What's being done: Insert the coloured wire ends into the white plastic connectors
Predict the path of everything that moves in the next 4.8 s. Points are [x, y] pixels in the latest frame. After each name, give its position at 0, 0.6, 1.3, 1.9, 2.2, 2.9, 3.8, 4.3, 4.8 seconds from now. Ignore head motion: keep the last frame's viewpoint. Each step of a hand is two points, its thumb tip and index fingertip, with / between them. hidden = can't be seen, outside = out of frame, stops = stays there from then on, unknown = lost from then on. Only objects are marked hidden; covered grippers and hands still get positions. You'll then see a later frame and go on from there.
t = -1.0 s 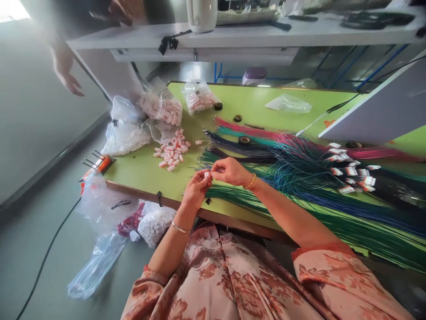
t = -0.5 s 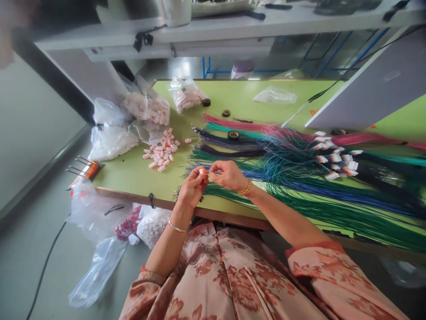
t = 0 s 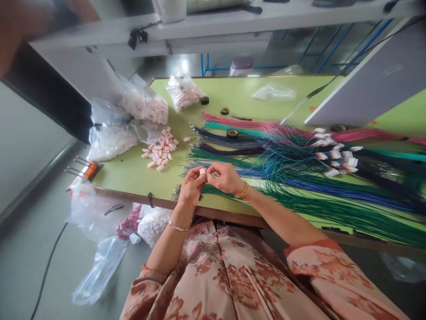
dark green wire: [217, 185] [217, 183] [214, 175] [213, 177] [212, 177] hidden hidden hidden hidden
thin black wire: hidden hidden hidden [202, 144] [193, 151] [208, 169] [208, 169] hidden hidden
right hand: [207, 176]/[209, 177] [208, 172]/[208, 174] [216, 150]/[216, 150] [202, 145]/[203, 145] [192, 149]/[192, 150] [208, 169]/[211, 173] [209, 171]/[210, 175] [217, 148]/[217, 150] [214, 149]/[215, 149]

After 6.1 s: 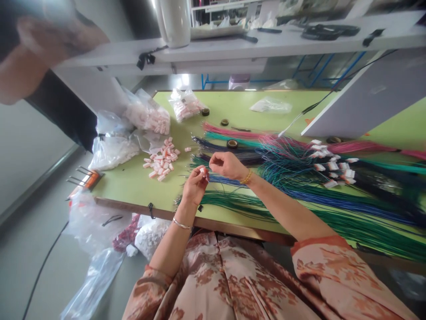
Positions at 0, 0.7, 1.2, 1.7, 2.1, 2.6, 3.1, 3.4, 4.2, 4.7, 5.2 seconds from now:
white plastic connector: [204, 170] [209, 169] [210, 169] [209, 170] [211, 170] [206, 171] [206, 171] [206, 170] [209, 167] [213, 167] [215, 166]
navy blue wire: hidden hidden hidden hidden hidden hidden [218, 147] [215, 149] [216, 167] stops
left hand: [205, 172]/[203, 168] [212, 171]/[209, 167] [212, 171]/[209, 168] [213, 171]/[209, 168] [214, 170]/[210, 168] [208, 171]/[206, 168] [208, 171]/[206, 168] [208, 171]/[206, 168] [211, 168]/[208, 164] [215, 168]/[212, 164] [220, 168]/[216, 165]
right hand: [211, 167]/[211, 168] [217, 173]/[217, 174] [216, 174]/[217, 176] [216, 174]/[217, 176] [217, 174]/[217, 177] [216, 152]/[217, 153] [220, 149]/[220, 150] [216, 149]/[216, 151] [218, 168]/[220, 171] stops

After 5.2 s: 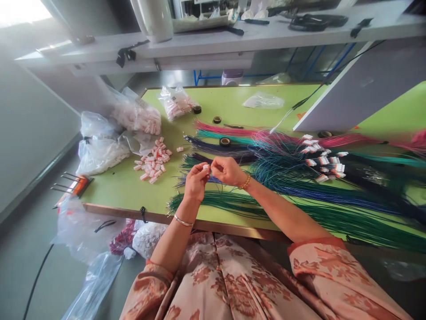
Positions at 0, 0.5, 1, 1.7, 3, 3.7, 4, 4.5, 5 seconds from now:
teal wire: hidden hidden hidden [215, 137] [207, 154] [214, 161] [213, 162] [214, 160] hidden
left hand: [211, 169]/[207, 166] [214, 169]/[209, 167] [208, 166]/[205, 164] [206, 168]/[204, 165] [206, 163]/[203, 160] [212, 162]/[208, 160] [213, 162]/[209, 160] [214, 159]/[210, 158] [209, 159]/[206, 157]
right hand: [212, 171]/[214, 173] [213, 171]/[215, 174] [216, 146]/[216, 148] [216, 141]/[215, 142] [208, 156]/[209, 157] [215, 164]/[217, 165] [215, 163]/[215, 165] [215, 160]/[216, 163] [222, 137]/[220, 136]

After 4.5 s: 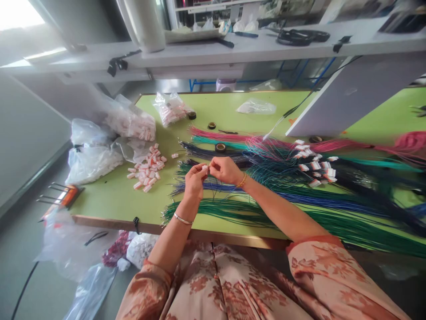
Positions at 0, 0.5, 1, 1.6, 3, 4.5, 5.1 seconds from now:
pink wire: hidden hidden [209, 133] [202, 156] [207, 167] hidden hidden
pink wire: hidden hidden hidden hidden hidden [201, 130] [196, 148]
right hand: [210, 168]/[211, 170] [217, 143]/[216, 142] [210, 137]/[209, 136] [203, 157]/[204, 160] [208, 167]/[209, 170] [202, 133]/[201, 134] [198, 150]/[199, 152]

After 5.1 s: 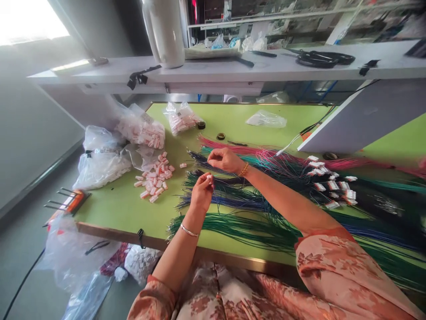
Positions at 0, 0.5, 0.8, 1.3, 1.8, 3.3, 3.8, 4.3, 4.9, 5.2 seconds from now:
black tape roll: [230, 159] [230, 159] [230, 159] [230, 159] [230, 159] [231, 159] [240, 145] [238, 180] [234, 182] [237, 179]
pink wire: [208, 160] [219, 177] [219, 179] [218, 181] [217, 180] hidden hidden hidden hidden hidden
left hand: [213, 177]/[209, 174] [217, 178]/[213, 176] [217, 178]/[213, 176] [219, 180]/[214, 178] [219, 181]/[214, 180] [230, 182]/[230, 190] [227, 183]/[226, 188] [230, 178]/[230, 181] stops
right hand: [210, 163]/[210, 164] [222, 178]/[222, 179] [222, 179]/[222, 180] [219, 181]/[221, 183] [218, 181]/[218, 181] [234, 161]/[231, 160] [237, 143]/[239, 150] [241, 178]/[243, 184] [236, 187]/[237, 189] [236, 187]/[233, 183]

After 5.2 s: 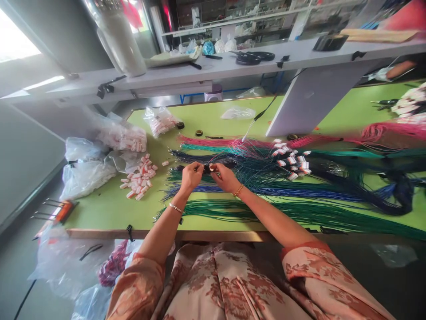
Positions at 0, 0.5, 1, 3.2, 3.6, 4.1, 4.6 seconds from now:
black tape roll: [212, 168] [206, 169] hidden [210, 183] [213, 183] [208, 166] [202, 148]
left hand: [202, 166]/[204, 171] [203, 167]/[205, 171] [203, 168]/[204, 171] [208, 173]/[205, 178] [211, 173]/[208, 179] [213, 174]/[211, 179] [216, 171]/[214, 174]
right hand: [212, 175]/[209, 172] [201, 162]/[208, 164] [197, 166]/[198, 165] [208, 177]/[209, 185] [210, 177]/[211, 181] [215, 182]/[216, 187] [200, 154]/[200, 147]

